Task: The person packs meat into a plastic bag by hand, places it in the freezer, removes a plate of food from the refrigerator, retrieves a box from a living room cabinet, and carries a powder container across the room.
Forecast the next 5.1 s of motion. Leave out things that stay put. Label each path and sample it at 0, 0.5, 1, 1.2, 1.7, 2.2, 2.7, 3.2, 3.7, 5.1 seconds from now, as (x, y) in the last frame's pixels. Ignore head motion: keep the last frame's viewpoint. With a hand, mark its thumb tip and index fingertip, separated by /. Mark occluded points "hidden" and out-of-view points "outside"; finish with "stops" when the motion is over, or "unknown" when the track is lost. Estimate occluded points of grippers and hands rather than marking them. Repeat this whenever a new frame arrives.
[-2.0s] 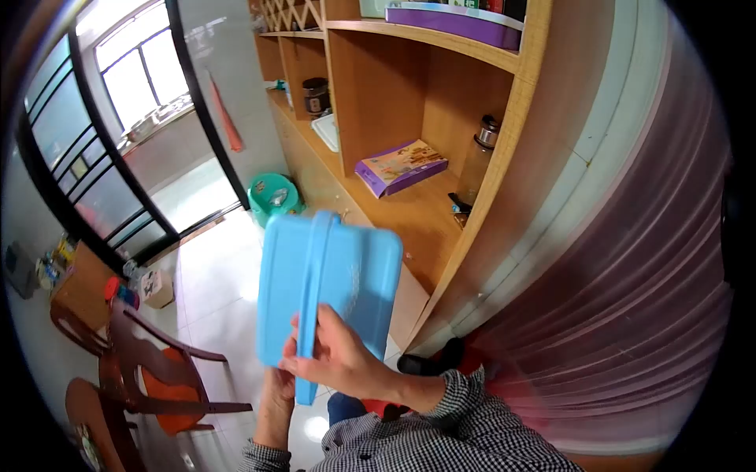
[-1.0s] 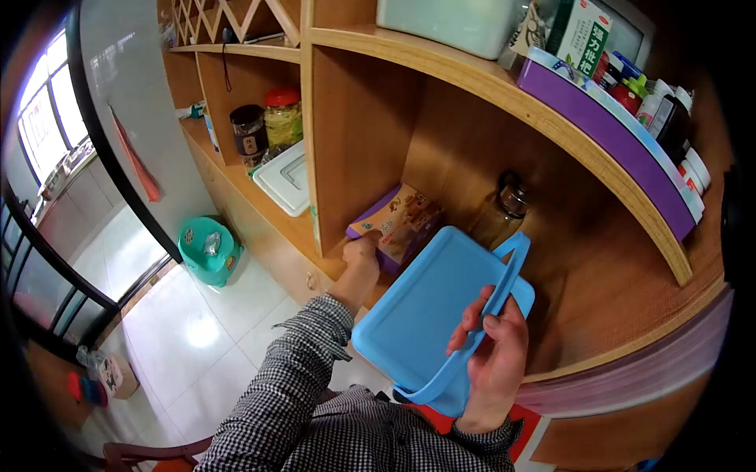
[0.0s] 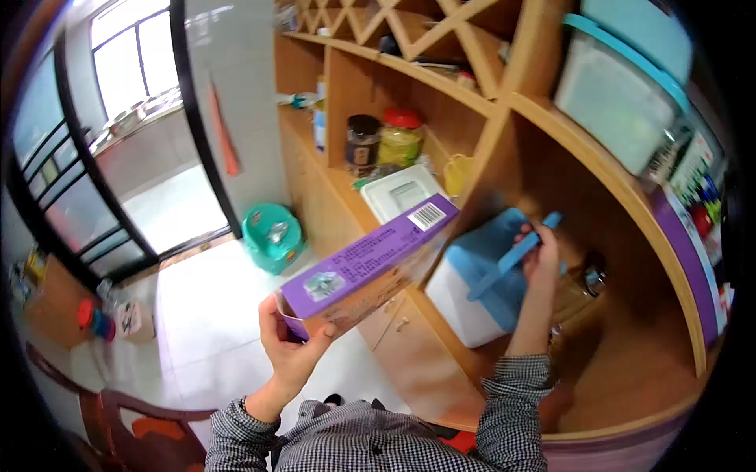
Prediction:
purple cardboard snack box: (366, 267) (256, 291) (164, 271) (188, 224) (182, 164) (145, 161) (121, 162) (124, 134) (113, 136) (92, 147)
left hand: (335, 328)/(289, 291) (251, 328)/(237, 330) (178, 318)/(164, 311) (159, 263)/(144, 249) (176, 208)/(172, 203) (160, 198)/(152, 188) (136, 182)/(131, 176) (140, 142)/(140, 141) (127, 136)/(127, 138) (97, 157)/(97, 162)
right hand: (538, 227)/(537, 228) (321, 293)/(318, 253) (233, 266)/(234, 249) (211, 264)/(214, 249) (207, 178)/(226, 147) (165, 173)/(168, 160) (145, 168)/(147, 165) (142, 146)/(142, 145) (129, 140)/(131, 138) (108, 149)/(108, 152)

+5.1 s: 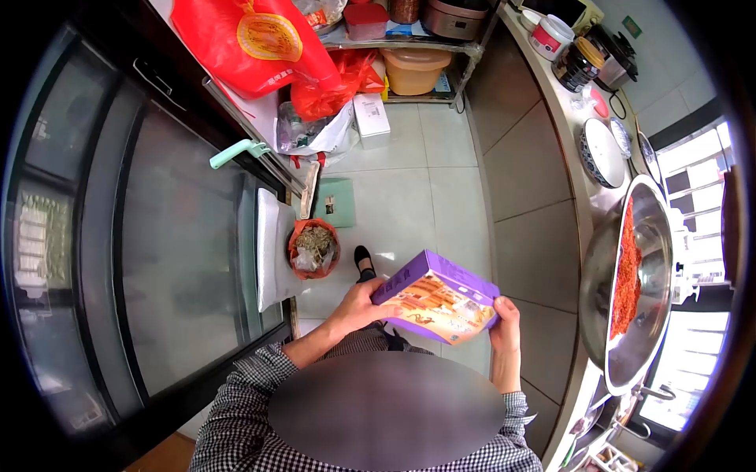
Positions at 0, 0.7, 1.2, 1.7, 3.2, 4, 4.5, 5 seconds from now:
purple cardboard snack box: (437, 300) (386, 193) (290, 164) hidden (293, 130) stops
white plastic jar with red label: (550, 37) (550, 37) (550, 37) (550, 37) (550, 37) (550, 37) (552, 35) (559, 20)
left hand: (401, 310)/(394, 292) (356, 155)/(350, 149) (289, 135)/(288, 140) (357, 140)/(359, 147) (541, 140)/(537, 145) (564, 63)/(558, 62) (556, 25)/(541, 18) (551, 5)/outside
right hand: (493, 301)/(493, 294) (393, 151)/(393, 135) (433, 142)/(435, 134) (444, 144)/(448, 140) (586, 165)/(586, 171) (596, 157)/(589, 153) (597, 126)/(595, 127) (577, 56)/(581, 62)

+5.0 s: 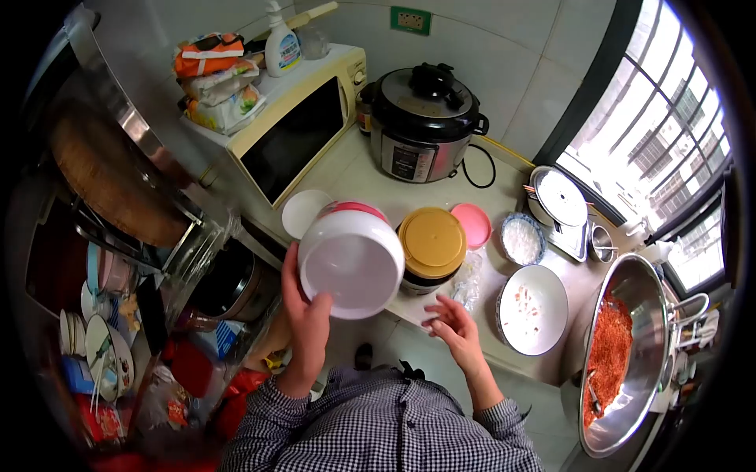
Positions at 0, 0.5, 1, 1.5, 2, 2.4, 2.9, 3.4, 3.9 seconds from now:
white plastic jar with red label: (351, 257) (480, 287) (547, 343) (551, 424) outside outside hidden hidden hidden
left hand: (326, 295)/(297, 246) (475, 344)/(474, 254) (594, 376)/(588, 306) (593, 427)/(615, 394) outside outside unknown
right hand: (438, 324)/(441, 297) (510, 303)/(500, 278) (577, 372)/(557, 335) (557, 434)/(556, 409) outside unknown

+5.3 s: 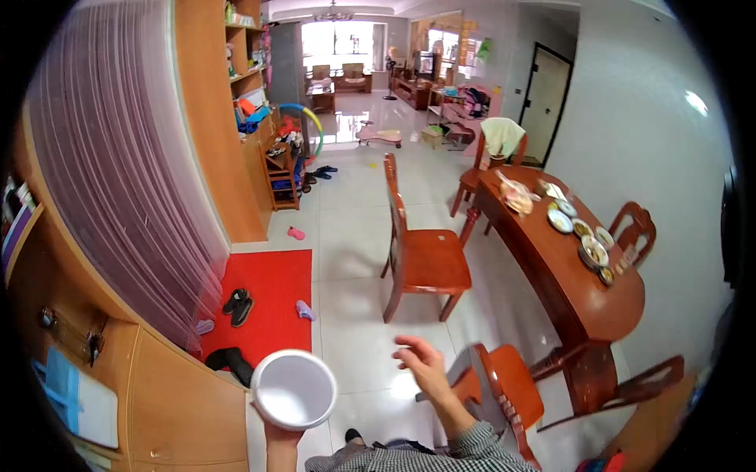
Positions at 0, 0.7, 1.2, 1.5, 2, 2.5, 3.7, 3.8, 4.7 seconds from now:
white plastic jar with red label: (293, 389) (300, 178) (343, 133) (369, 122) (374, 107) (396, 98) (424, 83) (424, 83) (430, 81)
left hand: (249, 399)/(285, 377) (298, 177)/(300, 179) (333, 127)/(341, 131) (360, 115)/(368, 119) (368, 104)/(375, 108) (387, 96)/(393, 98) (422, 80)/(422, 84) (423, 80)/(423, 85) (426, 79)/(428, 81)
right hand: (402, 353)/(399, 342) (410, 144)/(410, 140) (410, 119)/(412, 117) (421, 114)/(424, 114) (416, 104)/(419, 104) (427, 101)/(429, 100) (451, 73)/(453, 69) (456, 71)/(458, 68) (482, 63)/(485, 62)

